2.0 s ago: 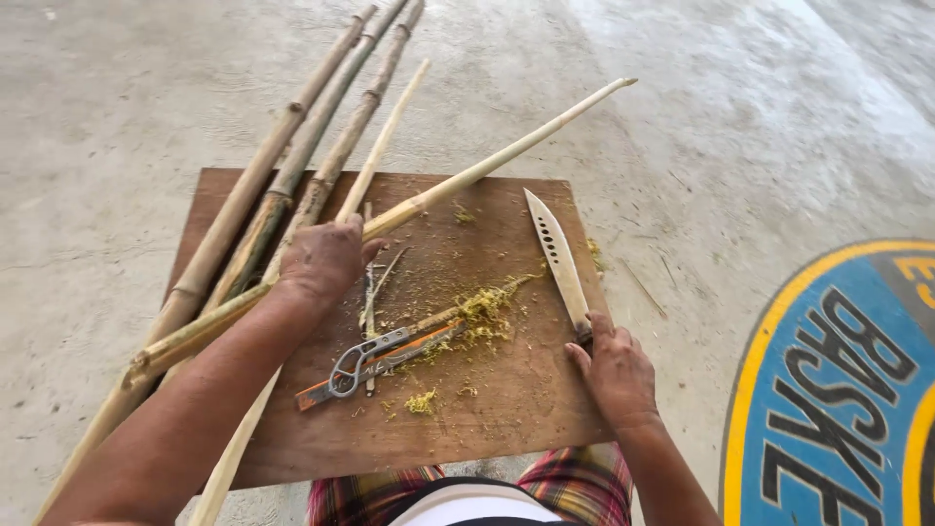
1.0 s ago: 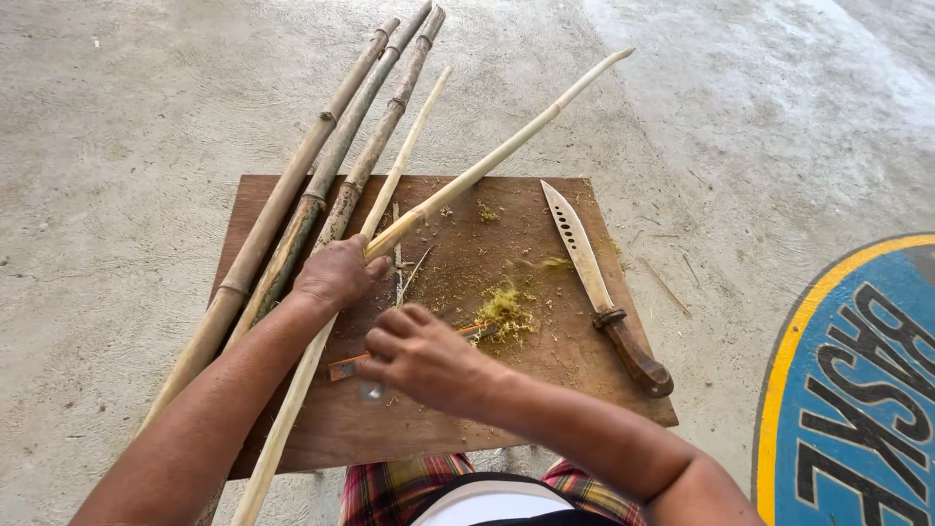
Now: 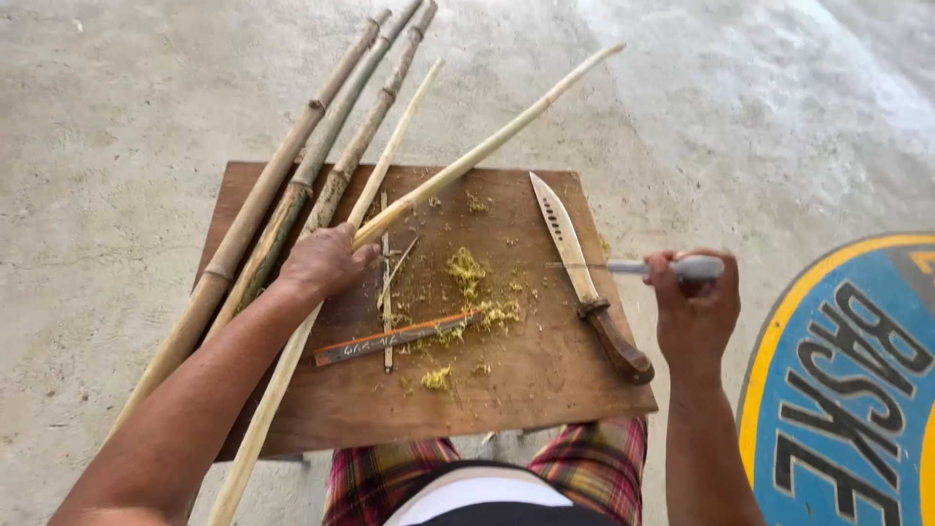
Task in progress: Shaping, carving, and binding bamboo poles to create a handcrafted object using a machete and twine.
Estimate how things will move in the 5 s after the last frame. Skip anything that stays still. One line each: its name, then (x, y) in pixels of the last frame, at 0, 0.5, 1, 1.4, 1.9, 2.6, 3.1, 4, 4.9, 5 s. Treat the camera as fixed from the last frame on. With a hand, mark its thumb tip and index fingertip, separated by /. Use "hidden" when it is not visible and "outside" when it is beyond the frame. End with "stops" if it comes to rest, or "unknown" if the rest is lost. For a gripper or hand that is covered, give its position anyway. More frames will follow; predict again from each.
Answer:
long peeled bamboo pole with split end: (402, 209) (421, 245) (449, 263) (445, 238) (438, 239) (448, 230) (436, 214) (498, 299) (511, 309) (510, 309)
machete with perforated blade and wooden handle: (584, 285) (584, 285) (584, 285) (584, 285) (584, 285) (578, 294) (385, 295) (339, 319) stops
small hand saw with grey handle: (628, 267) (663, 286) (577, 335) (557, 366) (467, 324) (437, 309) stops
dark-speckled bamboo pole: (320, 216) (320, 216) (320, 216) (320, 216) (320, 216) (320, 216) (320, 216) (320, 216) (246, 315) (245, 317)
left hand: (377, 254)/(350, 247) (387, 285)/(368, 285) (400, 304)/(374, 300) (405, 266)/(376, 251) (410, 265)/(381, 252) (429, 254)/(399, 253) (434, 234)/(397, 237) (410, 420)/(387, 415) (425, 437)/(401, 419) (424, 437)/(401, 421)
right hand: (668, 267)/(695, 264) (722, 297)/(754, 301) (588, 398)/(617, 399) (540, 436)/(558, 426) (476, 393)/(468, 371) (586, 360)/(593, 319) (378, 377)/(378, 327) (362, 277)/(343, 274) (312, 308)/(288, 302) (316, 305)/(289, 297)

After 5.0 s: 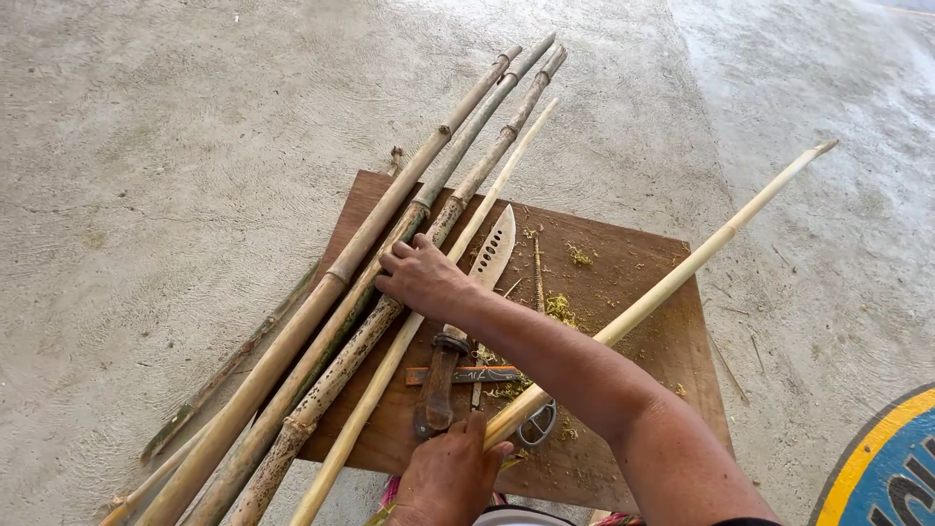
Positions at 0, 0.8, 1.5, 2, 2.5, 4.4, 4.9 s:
long peeled bamboo pole with split end: (606, 338) (605, 342) (605, 340) (603, 341) (607, 331) (607, 288) (572, 210)
dark-speckled bamboo pole: (396, 298) (391, 302) (390, 304) (386, 302) (299, 273) hidden hidden
left hand: (502, 446)/(476, 424) (504, 449)/(476, 426) (502, 451)/(474, 424) (502, 451)/(474, 431) (504, 438)/(471, 433) (478, 381)/(475, 403) (516, 252)/(505, 274)
right hand: (409, 296)/(385, 282) (398, 274)/(381, 276) (394, 291)/(378, 288) (365, 332)/(350, 323) (343, 244)/(345, 233) unknown

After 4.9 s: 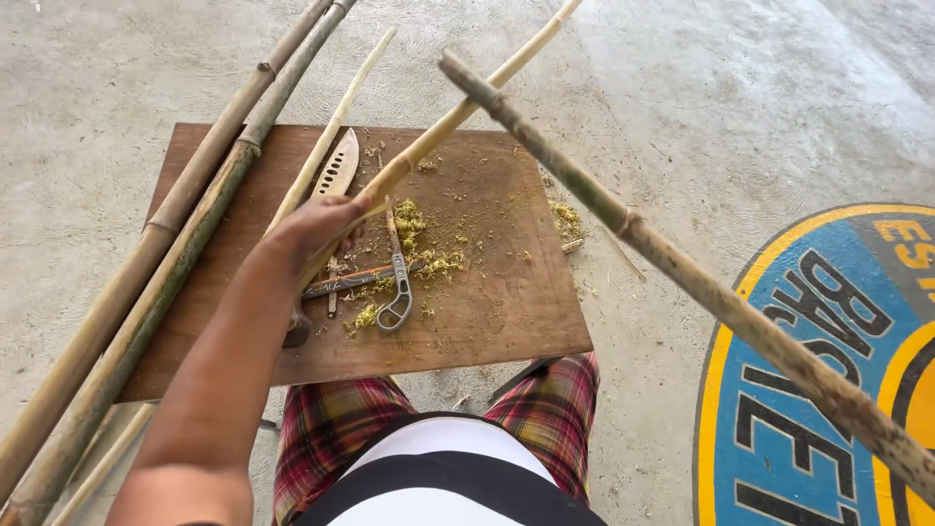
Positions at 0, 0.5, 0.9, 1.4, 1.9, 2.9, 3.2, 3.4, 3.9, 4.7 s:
long peeled bamboo pole with split end: (412, 153) (385, 145) (400, 146) (401, 207) (377, 209) (401, 193) (417, 192) (425, 191) (462, 191) (461, 184)
small hand saw with grey handle: (396, 247) (396, 247) (396, 247) (396, 247) (396, 247) (396, 247) (404, 266) (420, 270) (474, 281) (455, 214)
dark-speckled bamboo pole: hidden (636, 357) (574, 285) (542, 266) (523, 261) (491, 223) stops
left hand: (369, 205)/(365, 228) (357, 182)/(355, 206) (358, 201)/(360, 222) (355, 247)/(345, 256) (267, 262)/(241, 261) (302, 239)/(270, 238) (315, 239)/(282, 237) (321, 236)/(289, 234) (350, 230)/(325, 231) (357, 218)/(325, 215)

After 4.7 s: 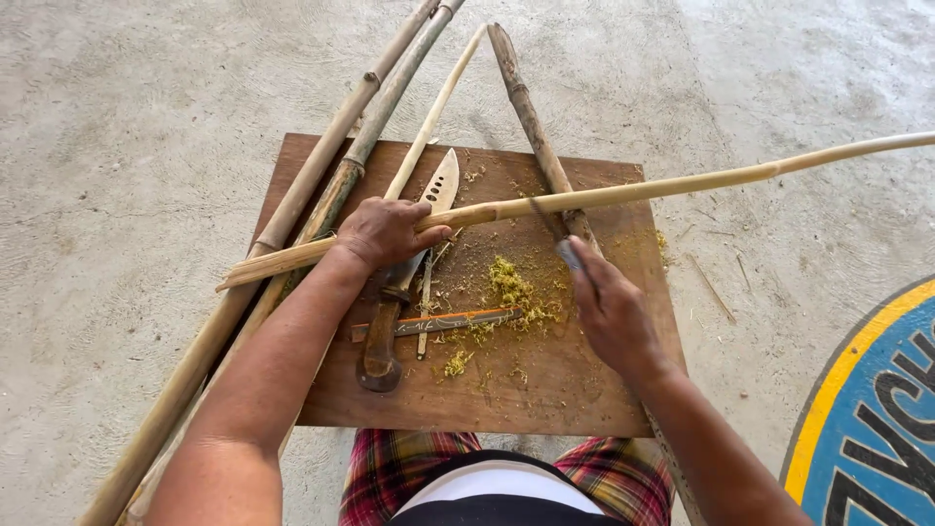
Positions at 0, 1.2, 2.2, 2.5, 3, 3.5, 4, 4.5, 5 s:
small hand saw with grey handle: (564, 245) (514, 253) (553, 258) (547, 256) (527, 265) (525, 279) (523, 285) (498, 232) (500, 231)
left hand: (450, 232)/(416, 224) (490, 201)/(472, 232) (488, 196)/(468, 225) (473, 221)/(457, 217) (491, 208)/(469, 236) (493, 203)/(469, 229) (497, 199)/(473, 230) stops
right hand: (578, 282)/(578, 243) (524, 294)/(529, 254) (563, 310)/(567, 271) (562, 313)/(569, 273) (552, 319)/(554, 284) (544, 333)/(545, 292) (540, 350)/(547, 304) (510, 270)/(518, 234) (510, 270)/(519, 235)

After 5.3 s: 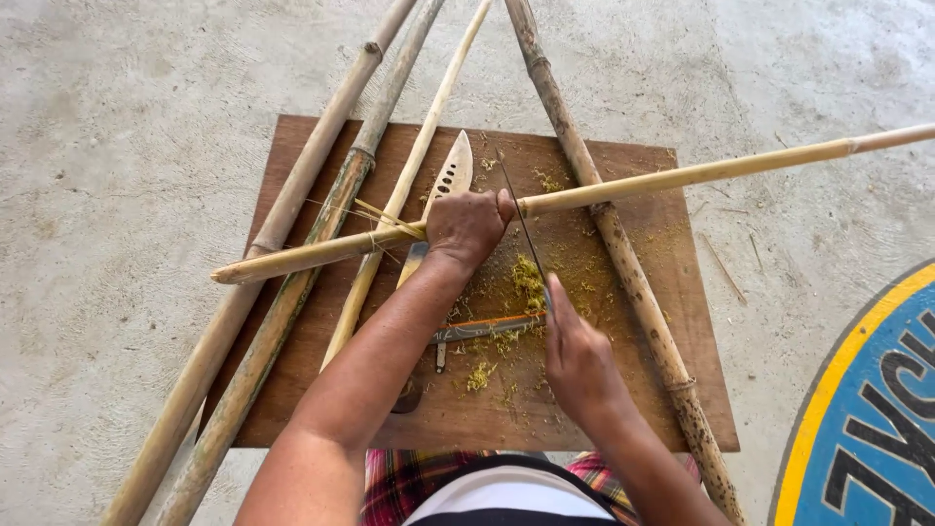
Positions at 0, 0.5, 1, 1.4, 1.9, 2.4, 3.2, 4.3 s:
small hand saw with grey handle: (539, 270) (531, 259) (536, 265) (530, 265) (529, 259) (524, 258) (522, 230) (516, 220)
right hand: (548, 320)/(555, 275) (536, 297)/(544, 253) (544, 313)/(552, 267) (535, 307)/(547, 263) (537, 300)/(545, 258) (530, 300)/(540, 258) (524, 251)/(534, 211) (519, 243)/(529, 208)

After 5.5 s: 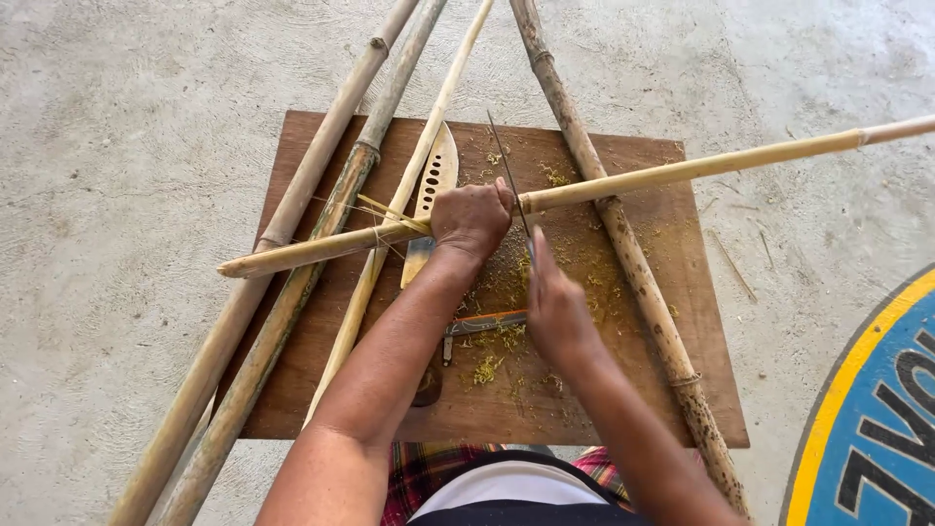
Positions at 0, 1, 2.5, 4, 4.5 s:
small hand saw with grey handle: (527, 238) (529, 240) (549, 286) (534, 262) (535, 270)
right hand: (530, 265)/(539, 226) (531, 271)/(542, 229) (558, 334)/(567, 284) (543, 310)/(567, 259) (541, 315)/(563, 263)

